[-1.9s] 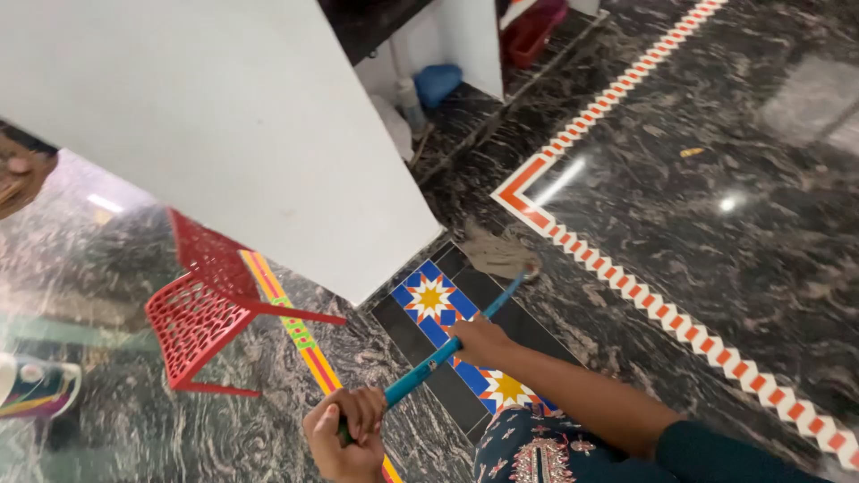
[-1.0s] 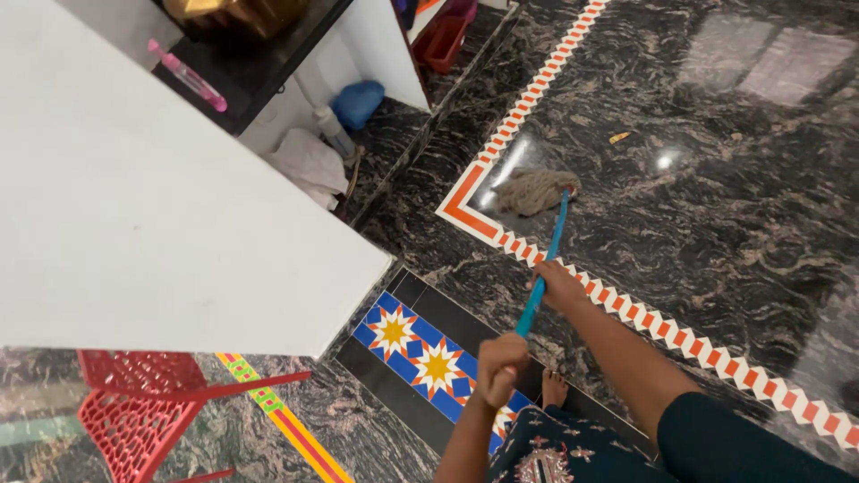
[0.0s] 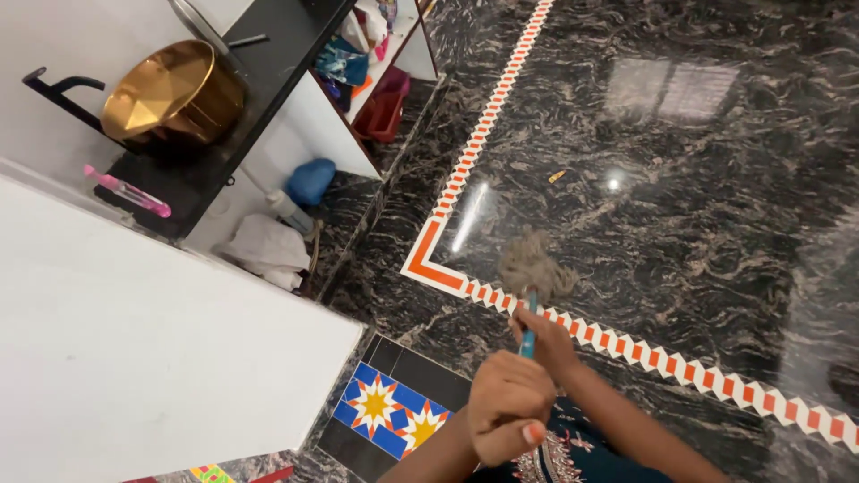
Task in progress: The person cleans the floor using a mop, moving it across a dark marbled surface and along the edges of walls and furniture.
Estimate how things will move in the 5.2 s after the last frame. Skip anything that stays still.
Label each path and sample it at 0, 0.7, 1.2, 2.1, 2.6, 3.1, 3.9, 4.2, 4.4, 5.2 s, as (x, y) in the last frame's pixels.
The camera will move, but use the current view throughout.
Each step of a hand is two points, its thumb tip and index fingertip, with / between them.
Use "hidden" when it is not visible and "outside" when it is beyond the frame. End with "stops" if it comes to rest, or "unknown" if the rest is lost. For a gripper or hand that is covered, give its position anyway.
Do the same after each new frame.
string mop with blue handle: (532, 299) (540, 318) (565, 416) (690, 371) (664, 472) outside outside outside outside outside
left hand: (535, 428)/(518, 424) (421, 338)/(430, 353) (505, 386)/(497, 414) (631, 466)/(618, 459) outside outside outside outside outside outside
right hand: (514, 329)/(519, 331) (504, 317)/(511, 310) (546, 376)/(552, 379) (651, 364)/(649, 370) (600, 419)/(610, 418) outside outside outside outside outside

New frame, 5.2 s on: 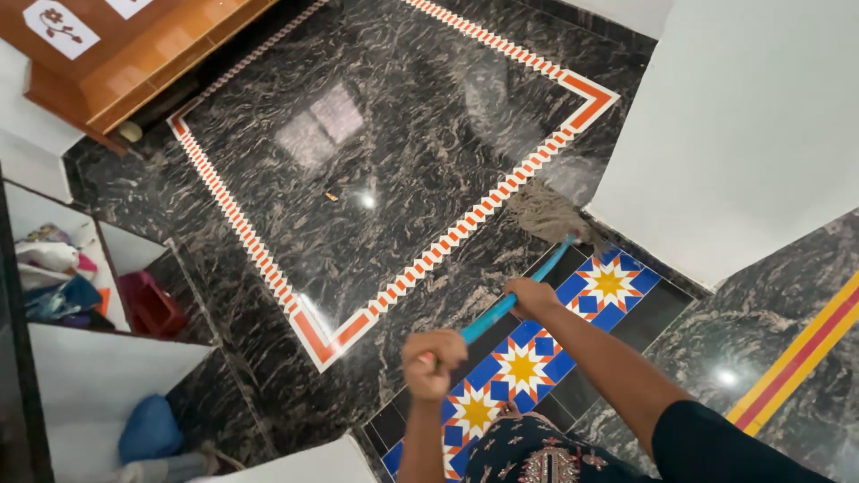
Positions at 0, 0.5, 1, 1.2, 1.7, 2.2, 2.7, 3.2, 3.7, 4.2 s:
string mop with blue handle: (542, 272) (684, 372) (807, 481) outside outside outside outside outside outside outside
left hand: (425, 353)/(445, 371) outside outside outside outside outside outside outside outside unknown
right hand: (508, 305)/(510, 298) (603, 372)/(606, 365) (692, 441)/(705, 444) (695, 446)/(708, 446) outside outside outside outside outside outside

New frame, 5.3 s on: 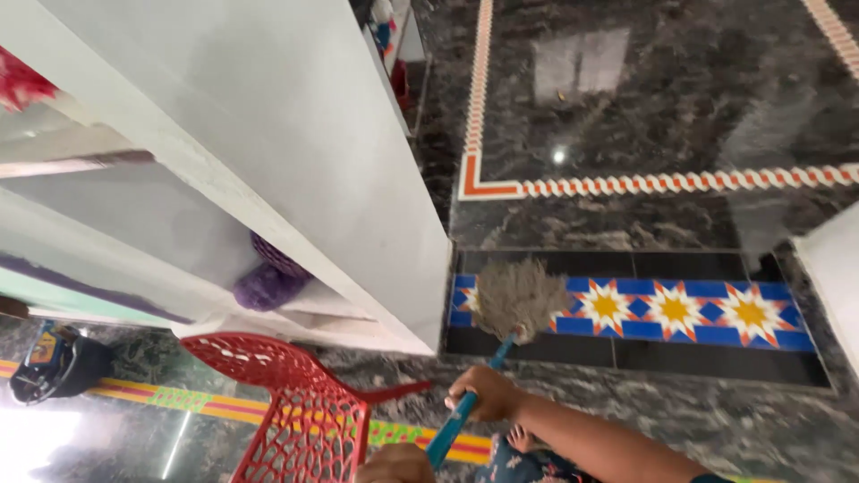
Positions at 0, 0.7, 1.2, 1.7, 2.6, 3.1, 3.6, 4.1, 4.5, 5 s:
string mop with blue handle: (498, 360) outside (665, 468) (671, 328) (739, 475) outside (807, 343) outside outside outside
left hand: outside outside outside (685, 464)/(672, 482) outside outside (807, 471)/(769, 474) outside/(795, 409) outside outside/(852, 441)
right hand: (448, 404)/(467, 406) outside (583, 457)/(601, 473) (621, 353)/(635, 359) (618, 455)/(629, 446) (704, 447)/(716, 468) (718, 366)/(734, 370) (737, 366)/(755, 373) (757, 373)/(765, 374) (798, 353)/(808, 354)

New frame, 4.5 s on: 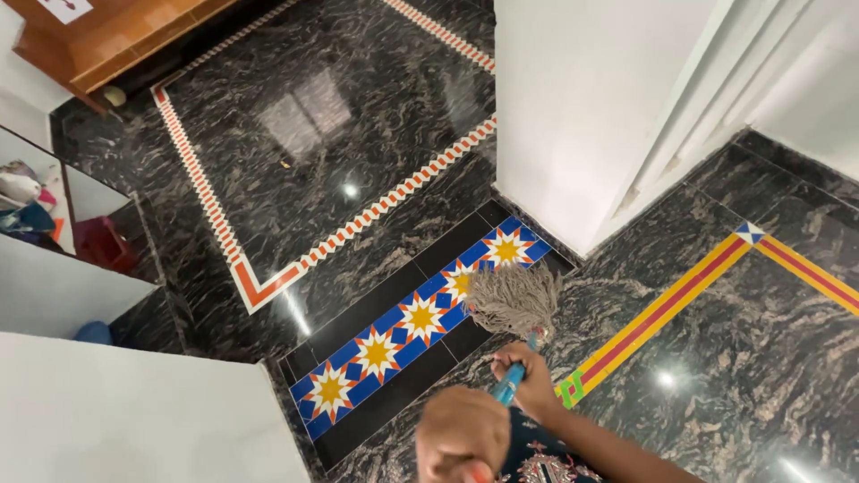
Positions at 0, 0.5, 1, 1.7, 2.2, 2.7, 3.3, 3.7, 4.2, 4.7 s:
string mop with blue handle: (532, 343) (525, 280) (549, 245) (648, 314) (771, 467) outside outside outside outside outside
left hand: (483, 472)/(482, 469) (558, 440)/(525, 433) (673, 361)/(651, 362) outside outside outside outside outside outside outside
right hand: (494, 368)/(498, 365) (515, 322)/(519, 318) (549, 288)/(559, 283) (588, 367)/(601, 366) outside/(687, 480) outside outside outside outside outside

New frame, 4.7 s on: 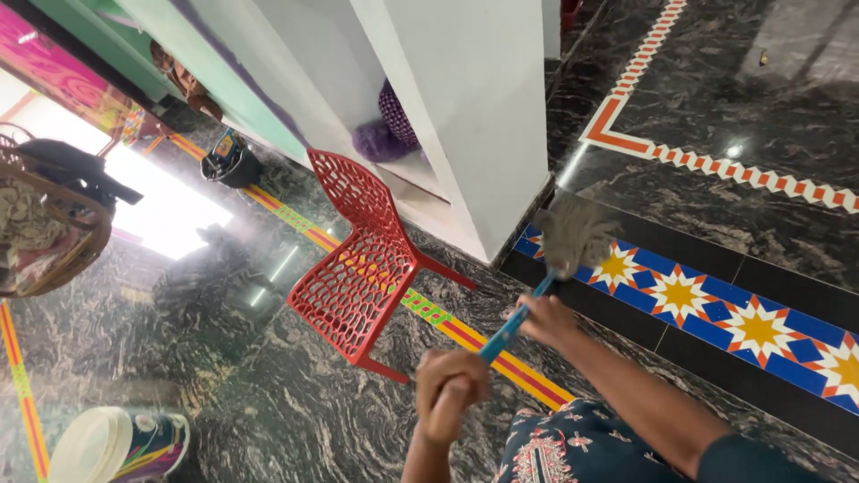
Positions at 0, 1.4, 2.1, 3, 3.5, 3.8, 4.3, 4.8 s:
string mop with blue handle: (541, 290) (521, 252) (574, 247) (421, 372) (387, 469) outside outside outside
left hand: (466, 387)/(474, 397) (532, 409)/(515, 406) (597, 392)/(589, 389) outside outside outside outside outside
right hand: (509, 325)/(522, 315) (504, 274)/(516, 286) (561, 290)/(568, 256) (436, 380)/(429, 362) (392, 458)/(394, 450) (443, 472)/(448, 459) outside outside

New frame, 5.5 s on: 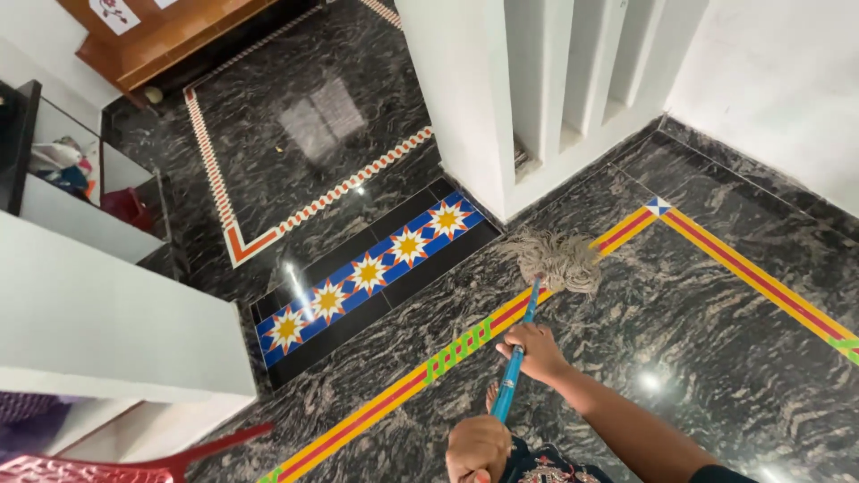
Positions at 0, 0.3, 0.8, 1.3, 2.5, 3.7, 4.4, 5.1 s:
string mop with blue handle: (530, 313) (530, 260) (529, 224) (497, 216) (528, 153) (635, 127) (589, 207) (646, 186)
left hand: (478, 473)/(483, 475) (483, 359)/(487, 371) (484, 278)/(481, 288) (403, 214)/(413, 248) (491, 233)/(480, 232) (611, 185)/(605, 183) (509, 263)/(502, 287) (603, 240)/(589, 267)
right hand: (501, 348)/(515, 353) (519, 307)/(518, 286) (521, 274)/(515, 253) (480, 245)/(489, 247) (519, 184)/(528, 194) (608, 179)/(624, 156) (538, 264)/(539, 262) (595, 248)/(595, 248)

